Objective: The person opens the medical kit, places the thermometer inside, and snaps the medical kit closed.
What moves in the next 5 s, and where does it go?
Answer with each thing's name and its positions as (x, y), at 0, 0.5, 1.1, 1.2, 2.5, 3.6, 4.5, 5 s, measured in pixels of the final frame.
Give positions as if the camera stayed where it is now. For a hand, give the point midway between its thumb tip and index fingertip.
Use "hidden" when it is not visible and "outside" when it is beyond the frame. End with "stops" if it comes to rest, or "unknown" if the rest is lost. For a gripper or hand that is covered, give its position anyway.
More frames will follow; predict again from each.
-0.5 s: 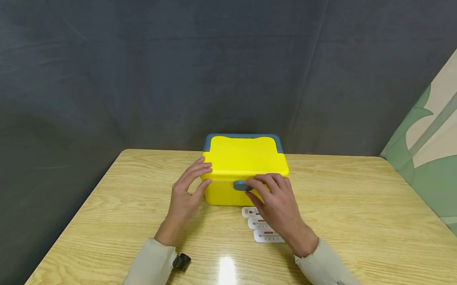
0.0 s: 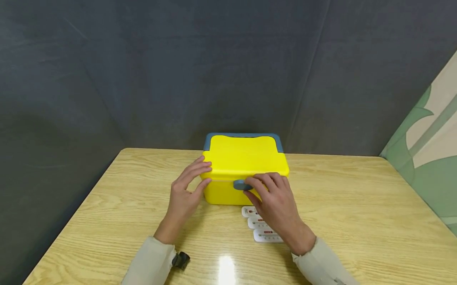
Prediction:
right hand: (251, 189) (251, 188) (252, 187) (253, 187) (253, 189) (251, 194) (252, 201) (252, 202)

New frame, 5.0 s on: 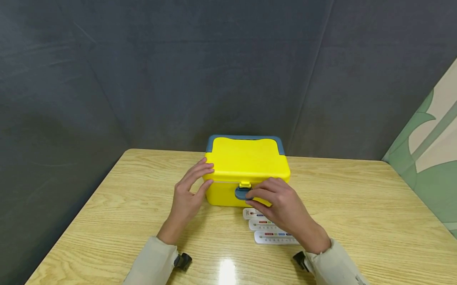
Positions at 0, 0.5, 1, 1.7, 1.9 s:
right hand: (253, 203) (253, 200) (274, 186) (291, 179) (290, 179)

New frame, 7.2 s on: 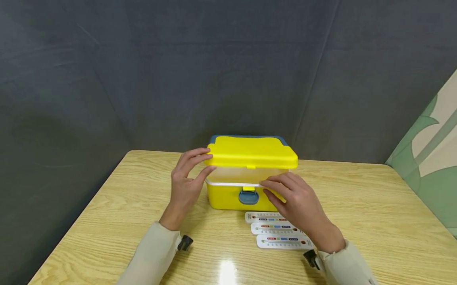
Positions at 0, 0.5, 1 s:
left hand: (219, 163) (218, 152) (216, 141)

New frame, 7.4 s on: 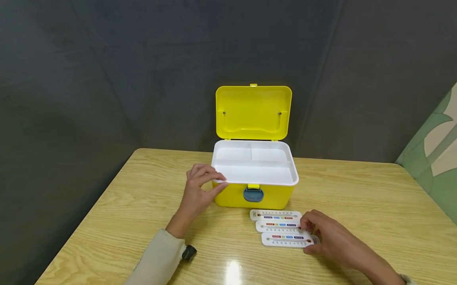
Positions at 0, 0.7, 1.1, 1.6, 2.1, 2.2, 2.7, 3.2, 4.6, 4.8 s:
right hand: (307, 242) (304, 247) (302, 247) (300, 253) (301, 253) (299, 252) (299, 253) (299, 251) (300, 234) (301, 235)

